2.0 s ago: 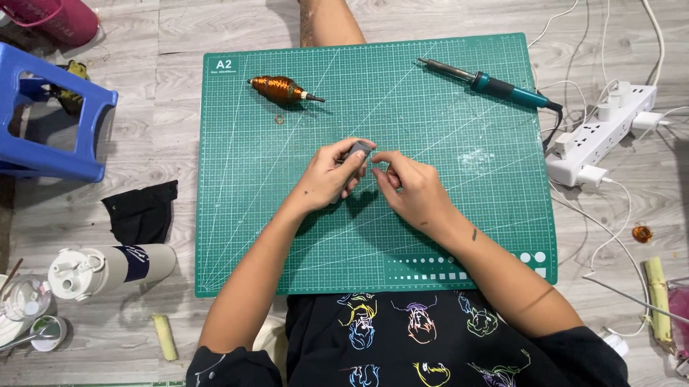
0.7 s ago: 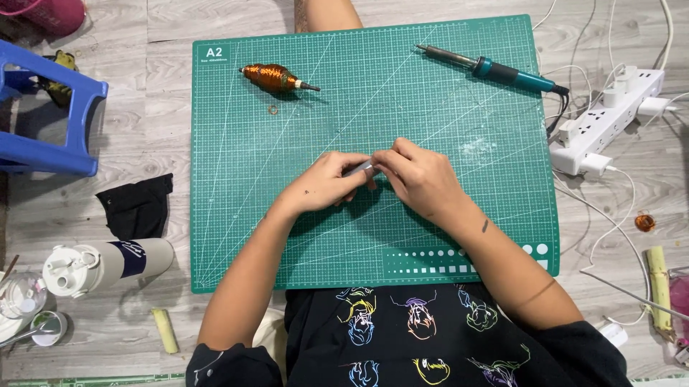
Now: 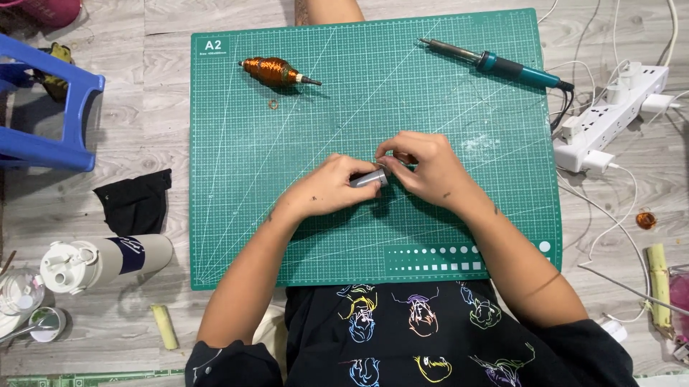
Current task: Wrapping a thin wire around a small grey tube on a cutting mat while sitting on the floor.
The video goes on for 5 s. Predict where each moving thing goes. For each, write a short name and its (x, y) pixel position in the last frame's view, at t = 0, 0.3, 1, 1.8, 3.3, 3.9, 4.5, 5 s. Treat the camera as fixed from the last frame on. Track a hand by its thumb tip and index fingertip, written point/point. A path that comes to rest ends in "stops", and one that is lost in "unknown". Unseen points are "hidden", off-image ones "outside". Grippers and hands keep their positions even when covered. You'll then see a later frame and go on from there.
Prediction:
small grey tube: (364, 180) (365, 184) (359, 167) (351, 156) (374, 180) (372, 165) (353, 145) (354, 141)
thin copper wire: (382, 167) (383, 166) (381, 166) (371, 157) (384, 162) (386, 153) (375, 145) (374, 144)
left hand: (376, 185)/(378, 185) (376, 194)/(381, 183) (367, 175)/(369, 149) (362, 158)/(360, 146) (385, 190)/(378, 169) (382, 170)/(378, 151) (365, 149)/(362, 128) (366, 146)/(367, 132)
right hand: (386, 157)/(379, 156) (389, 156)/(379, 150) (388, 162)/(370, 163) (386, 159)/(381, 160) (395, 146)/(383, 148) (398, 152)/(377, 152) stops

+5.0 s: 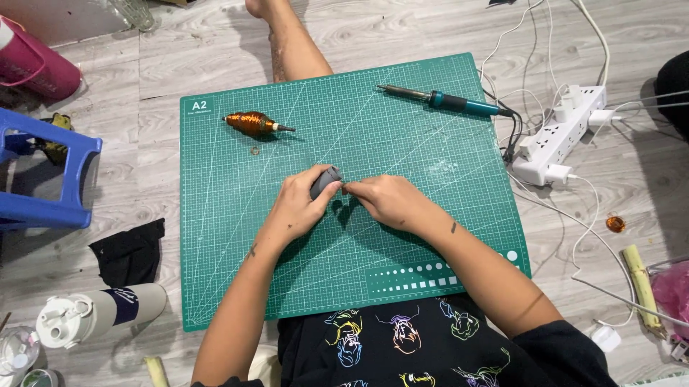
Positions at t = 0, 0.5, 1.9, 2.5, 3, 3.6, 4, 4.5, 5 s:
small grey tube: (324, 183) (325, 182) (327, 192) (343, 206) (350, 208) (349, 208) (331, 193) (321, 182) (317, 175)
thin copper wire: (342, 184) (342, 183) (342, 190) (349, 191) (353, 193) (354, 194) (348, 188) stops
left hand: (334, 186)/(335, 174) (337, 184)/(328, 171) (334, 198)/(333, 181) (348, 215)/(342, 197) (354, 216)/(348, 198) (354, 211)/(347, 195) (344, 196)/(334, 180) (331, 178)/(340, 174) (325, 172)/(329, 166)

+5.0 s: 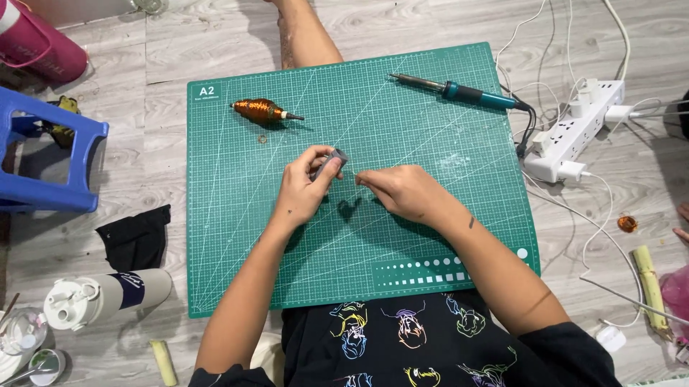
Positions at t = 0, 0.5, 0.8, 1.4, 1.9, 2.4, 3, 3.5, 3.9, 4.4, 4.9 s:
small grey tube: (327, 164) (328, 165) (329, 168) (340, 181) (351, 198) (358, 201) (359, 197) (353, 192) (352, 191) (335, 184) (332, 181)
thin copper wire: (354, 175) (354, 176) (356, 174) (358, 179) (363, 185) (367, 185) (366, 187) (364, 184) (364, 184) (356, 185) (354, 184)
left hand: (337, 161)/(340, 155) (329, 155)/(341, 151) (332, 156)/(337, 156) (349, 181)/(348, 175) (359, 201)/(353, 193) (367, 205)/(355, 196) (365, 207)/(359, 187) (359, 197)/(360, 183) (359, 195)/(357, 185) (347, 183)/(346, 169) (346, 177)/(334, 163)

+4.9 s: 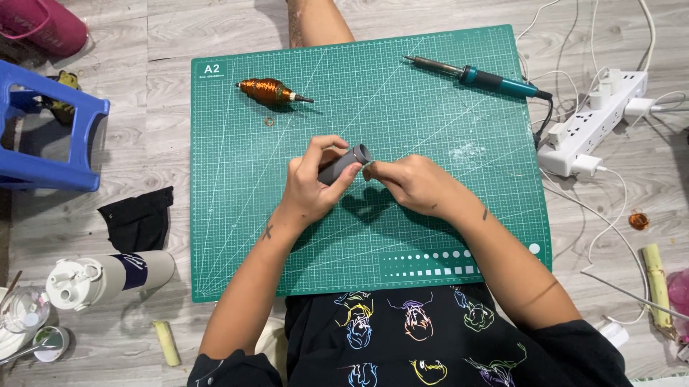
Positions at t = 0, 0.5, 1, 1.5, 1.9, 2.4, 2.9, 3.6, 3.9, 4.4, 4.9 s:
small grey tube: (343, 164) (338, 150) (353, 164) (367, 184) (363, 188) (352, 177) (344, 165) (337, 163) stops
left hand: (359, 161)/(346, 145) (339, 143)/(344, 134) (356, 162)/(357, 157) (374, 184)/(371, 179) (375, 194)/(370, 179) (367, 187)/(367, 169) (354, 164)/(350, 183) (343, 146)/(351, 144) (341, 143)/(347, 140) (343, 146)/(350, 137) (341, 140)/(349, 135)
right hand: (378, 170)/(373, 179) (379, 168)/(374, 173) (383, 167)/(373, 166) (382, 159)/(376, 162) (382, 160)/(379, 167) (388, 165)/(368, 162) (379, 167)/(366, 170) (385, 160)/(380, 167) (387, 157)/(375, 161) stops

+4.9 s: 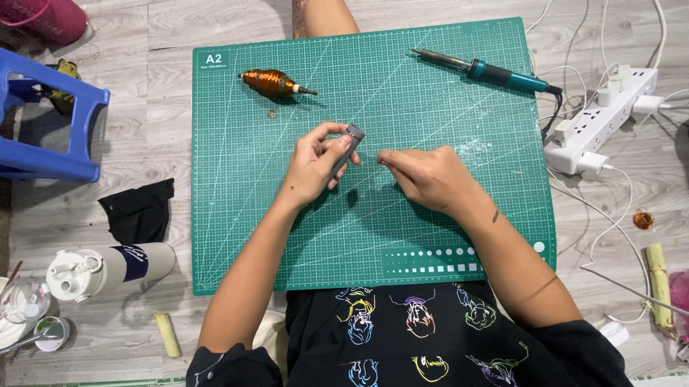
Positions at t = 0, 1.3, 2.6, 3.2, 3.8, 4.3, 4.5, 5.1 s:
small grey tube: (342, 154) (372, 183) (375, 177) (360, 157) (353, 152) (344, 164) (346, 164) (356, 161)
thin copper wire: (377, 157) (384, 170) (384, 168) (379, 159) stops
left hand: (344, 135)/(353, 130) (382, 189)/(374, 175) (383, 184)/(378, 164) (373, 161)/(370, 141) (357, 147)/(365, 138) (346, 139)/(362, 143) (348, 140)/(364, 145) (360, 148)/(368, 144)

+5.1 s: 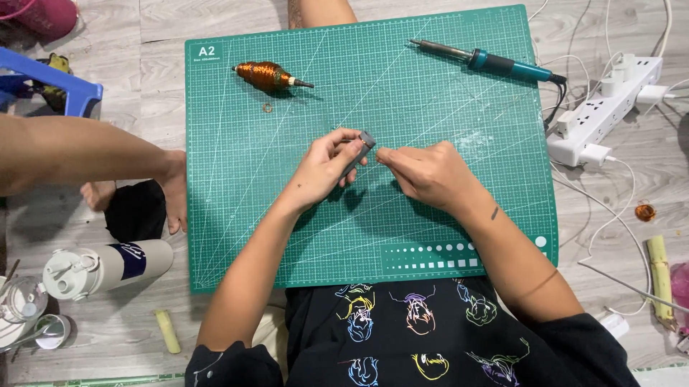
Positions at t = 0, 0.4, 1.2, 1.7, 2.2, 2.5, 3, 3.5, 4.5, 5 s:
small grey tube: (354, 156) (360, 172) (366, 179) (368, 179) (369, 175) (353, 161) (349, 145) (353, 146) (357, 153) (354, 157)
thin copper wire: (376, 154) (372, 162) (379, 166) (382, 164) (382, 165) (376, 153) (365, 141) (363, 142) (372, 143) (367, 147)
left hand: (359, 142)/(367, 138) (369, 173)/(377, 166) (381, 185)/(374, 171) (380, 186)/(374, 167) (378, 178)/(376, 163) (372, 160)/(367, 141) (357, 144)/(363, 131) (359, 148)/(366, 139) (367, 154)/(368, 142) (364, 155)/(361, 148)
right hand: (391, 153)/(372, 149) (387, 155)/(376, 156) (389, 150)/(377, 154) (391, 148)/(379, 156) (392, 150)/(377, 160) (395, 148)/(375, 154) (385, 147)/(377, 131) (380, 151)/(364, 141) (393, 140)/(402, 149) (371, 152)/(374, 154)

